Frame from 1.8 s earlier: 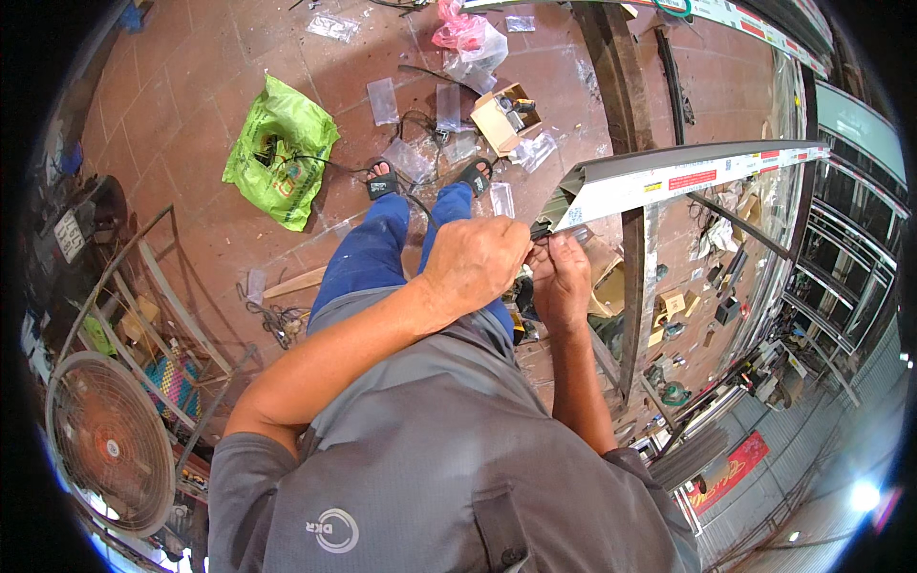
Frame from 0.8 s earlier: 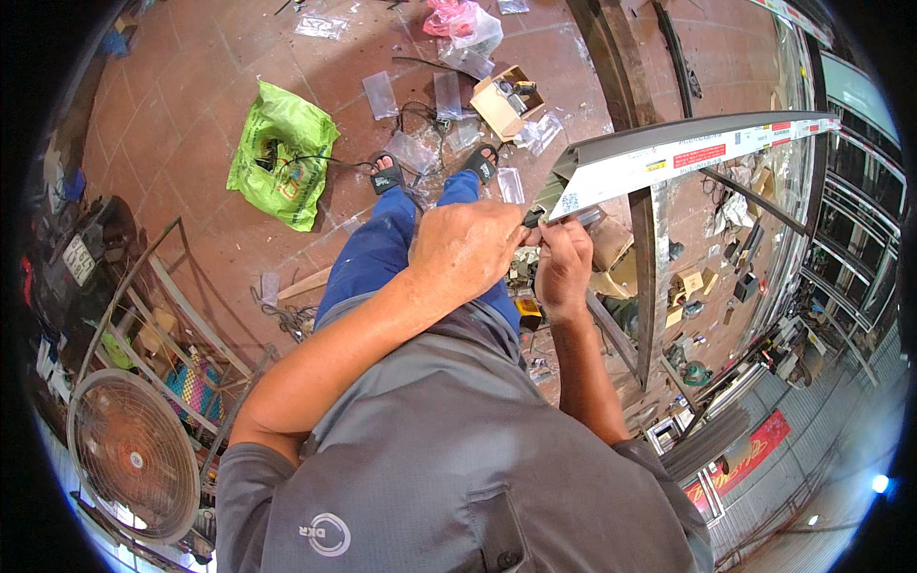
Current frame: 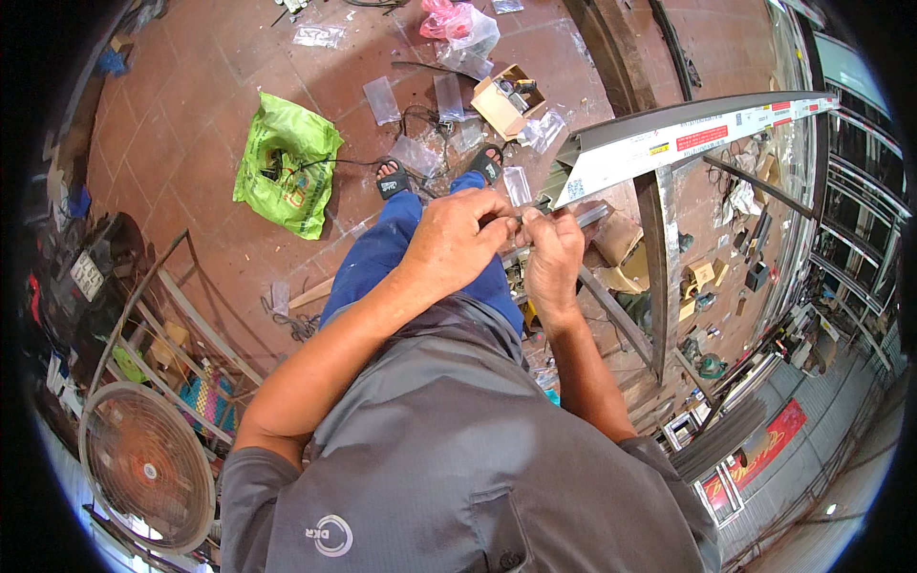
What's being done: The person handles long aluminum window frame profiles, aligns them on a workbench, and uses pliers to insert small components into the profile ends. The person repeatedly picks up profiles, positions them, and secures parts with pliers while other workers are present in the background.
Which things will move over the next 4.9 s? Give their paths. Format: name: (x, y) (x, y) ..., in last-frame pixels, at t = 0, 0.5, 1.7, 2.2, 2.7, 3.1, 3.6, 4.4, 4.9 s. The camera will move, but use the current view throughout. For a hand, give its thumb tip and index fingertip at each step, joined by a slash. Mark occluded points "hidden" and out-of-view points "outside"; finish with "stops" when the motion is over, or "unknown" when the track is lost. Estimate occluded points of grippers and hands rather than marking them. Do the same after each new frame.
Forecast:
long dark aluminum profile with white label film: (728, 126) (728, 119) (712, 111) (686, 107) (676, 103) (669, 107) (659, 109) (674, 108) (674, 105)
black rubber seal strip: (413, 180) (408, 188) (413, 175) (413, 180) (411, 182) (413, 177) (401, 169) (399, 210) (402, 203)
left hand: (509, 223)/(503, 219) (504, 218)/(501, 222) (519, 226)/(510, 220) (526, 232)/(515, 218) (528, 226)/(513, 218) (535, 207)/(520, 206) (532, 217)/(528, 199) (532, 221)/(547, 228) (529, 220)/(533, 230)
right hand: (531, 212)/(525, 219) (539, 212)/(522, 213) (558, 210)/(546, 219) (572, 221)/(559, 232) (582, 219)/(570, 217) (578, 210)/(567, 202) (575, 209)/(554, 218) (577, 215)/(573, 211) (572, 208)/(568, 200)

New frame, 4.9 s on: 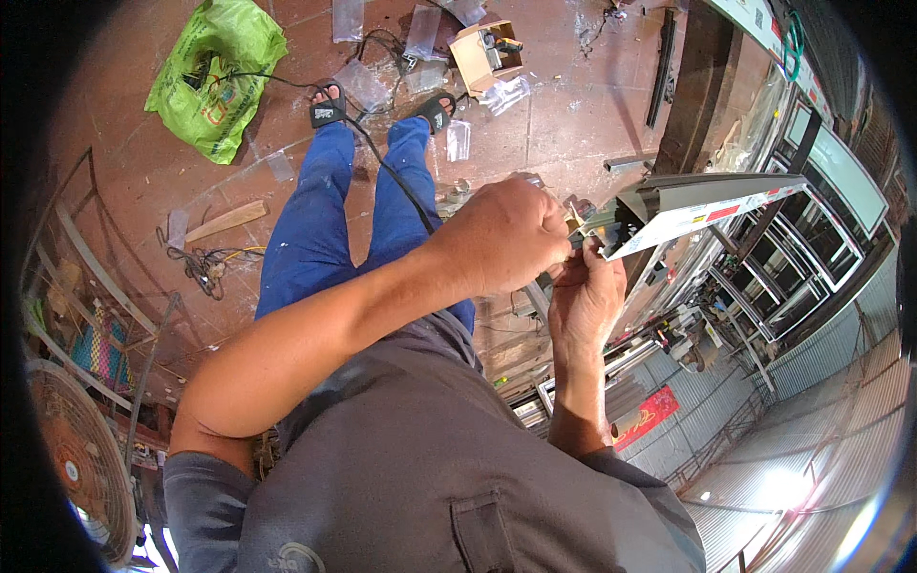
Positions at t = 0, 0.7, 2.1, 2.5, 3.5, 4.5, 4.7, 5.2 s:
long dark aluminum profile with white label film: (738, 202) (748, 211) (702, 171) (723, 184) (737, 206) (749, 191) (739, 175) (736, 168)
black rubber seal strip: (387, 169) (421, 148) (546, 205) (550, 203) (524, 200) (562, 217) (565, 215) (525, 199)
left hand: (559, 249)/(552, 255) (552, 241)/(545, 228) (533, 208)/(520, 198) (532, 204)/(515, 207) (518, 212)/(505, 211) (526, 205)/(504, 214) (503, 194)/(491, 201) (527, 204)/(513, 211)
right hand: (594, 241)/(588, 227) (570, 235)/(566, 207) (610, 188)/(586, 189) (629, 187)/(600, 188) (668, 210)/(628, 173) (670, 197)/(701, 198) (720, 179)/(737, 183) (730, 176)/(743, 174)

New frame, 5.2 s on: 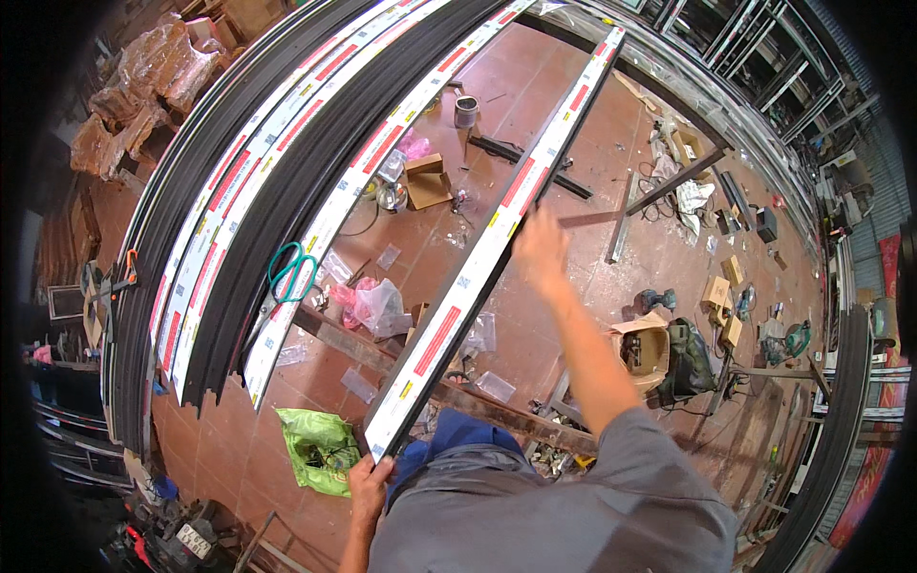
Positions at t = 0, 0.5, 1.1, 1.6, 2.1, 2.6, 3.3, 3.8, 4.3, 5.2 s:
long dark aluminum profile with white label film: (490, 246) (496, 239) (449, 276) (436, 288) (427, 293) (444, 280) (483, 263) (487, 245) (489, 250) (498, 236)
black rubber seal strip: (387, 456) (401, 431) (359, 460) (356, 457) (351, 453) (352, 456) (364, 455) (411, 422) (410, 421) (403, 425)
left hand: (385, 458)/(390, 464) (395, 439)/(399, 444) (408, 443)/(409, 444) (409, 445)/(405, 444) (406, 443)/(404, 439) (411, 435)/(410, 433) (412, 434)/(413, 438) (408, 427)/(407, 436) (407, 425)/(406, 435) (399, 428)/(400, 439)
right hand: (522, 234)/(534, 205) (422, 443)/(416, 420) (444, 428)/(427, 416) (441, 429)/(426, 420) (434, 427)/(424, 418) (443, 414)/(436, 400) (454, 263)/(523, 229) (483, 307)/(497, 303) (457, 347)/(468, 351) (427, 400)/(437, 401)

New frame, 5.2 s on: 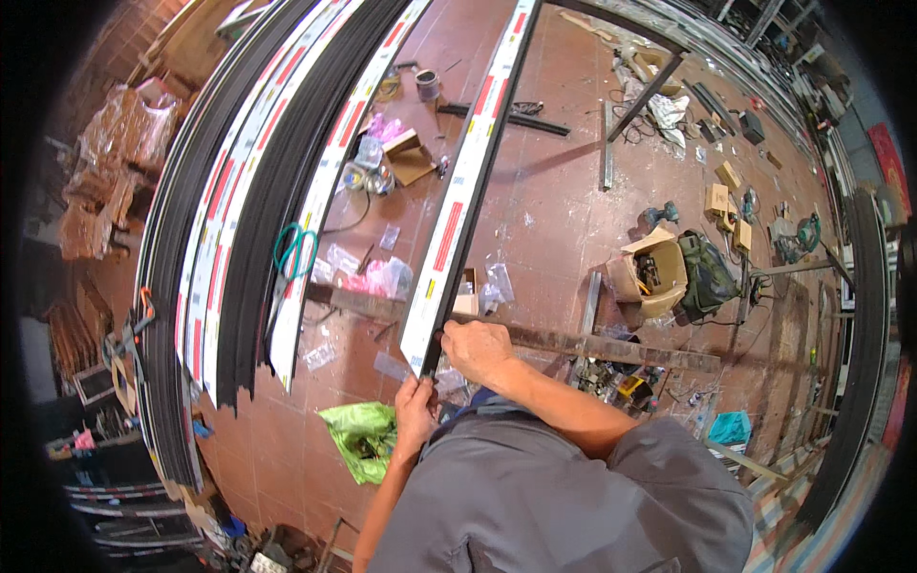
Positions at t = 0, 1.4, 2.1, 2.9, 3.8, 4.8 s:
long dark aluminum profile with white label film: (470, 169) (445, 187) stops
green-handled scissors: (288, 269) (288, 269) (284, 275) (427, 333) (467, 427) (463, 433)
black rubber seal strip: (430, 372) (425, 382) (428, 382) hidden (426, 374) (381, 439)
left hand: (428, 378)/(431, 389) (425, 396)/(431, 397) (432, 390)/(435, 391) (449, 374)/(452, 373) (434, 386)/(437, 383) (434, 399)/(439, 397)
right hand: (445, 339)/(456, 340) (469, 160)/(468, 174) (315, 260)/(297, 232) (430, 376)/(424, 342) (453, 441)/(474, 445) (445, 453)/(478, 441)

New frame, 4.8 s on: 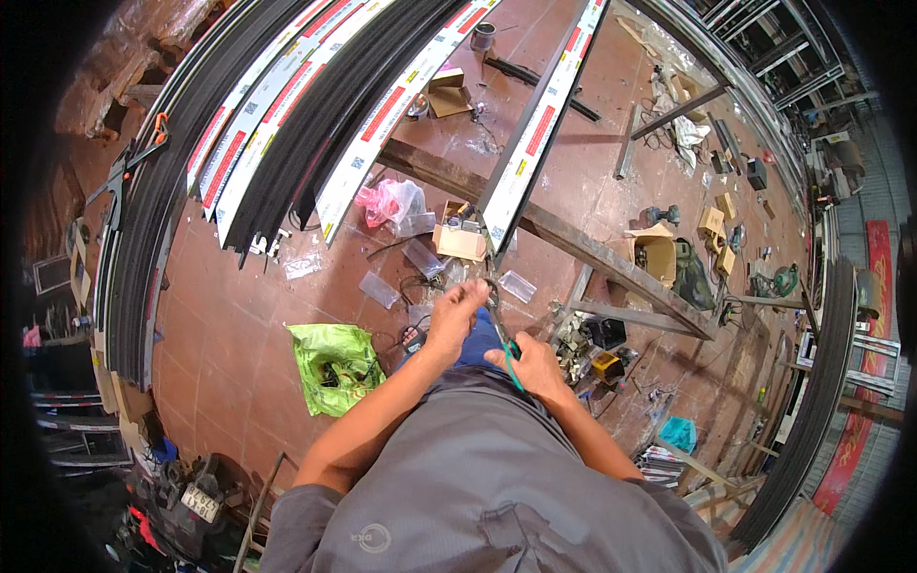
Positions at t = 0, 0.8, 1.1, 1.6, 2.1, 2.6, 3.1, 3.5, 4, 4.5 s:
long dark aluminum profile with white label film: (557, 93) (562, 87) (560, 92) (559, 95) (565, 79) (526, 65) (532, 37) outside outside (285, 11)
green-handled scissors: (503, 338) (457, 293) (455, 291) (456, 292) (455, 291) (355, 283) (344, 348) (301, 364) (175, 297) (169, 275)
black rubber seal strip: (408, 332) hidden hidden hidden hidden hidden hidden hidden (246, 251) (210, 263)
left hand: (485, 292)/(486, 294) (489, 225)/(481, 246) (497, 229)/(487, 244) (497, 229)/(486, 244) (486, 228)/(478, 240) (397, 262)/(396, 259) (375, 322)/(372, 320) (292, 307)/(303, 311) (151, 212)/(166, 235) (163, 200)/(165, 226)
right hand: (486, 355)/(513, 351) (495, 272)/(503, 261) (500, 274)/(511, 260) (500, 248)/(495, 259) (499, 222)/(502, 236) (538, 76)/(527, 85) (524, 50)/(507, 48) outside/(422, 9) outside outside

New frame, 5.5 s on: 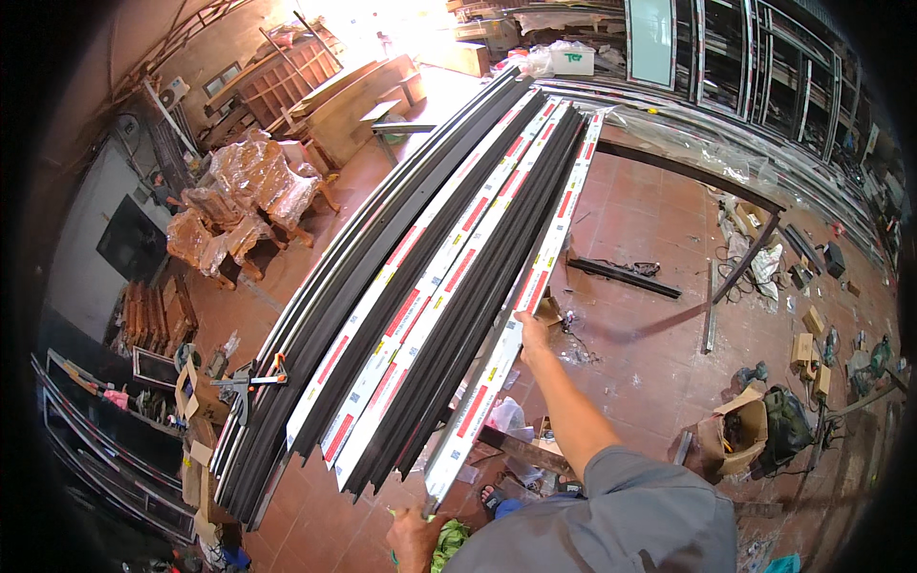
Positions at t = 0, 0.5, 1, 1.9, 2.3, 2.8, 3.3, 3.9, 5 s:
long dark aluminum profile with white label film: (512, 337) (562, 328) (578, 278) (510, 396) (587, 366) (579, 306) (552, 369) (561, 358) (463, 464)
green-handled scissors: (397, 517) (473, 523) (474, 516) (257, 563) (378, 566) (470, 548) (534, 521) outside (460, 535)
black rubber seal strip: hidden hidden hidden (393, 552) hidden hidden hidden (445, 522) outside
left hand: (448, 512)/(424, 510) (503, 522)/(476, 521) (502, 509)/(487, 500) outside/(157, 497) outside/(260, 529) (420, 554)/(426, 542) (496, 494)/(505, 493) (444, 562)/(448, 560) (445, 557)/(432, 538)
right hand: (522, 310)/(519, 309) (562, 304)/(548, 307) (621, 220)/(572, 213) (552, 407)/(535, 357) (592, 350)/(573, 331) (598, 269)/(579, 256) (612, 289)/(599, 297) (589, 336)/(588, 338) (457, 562)/(453, 547)

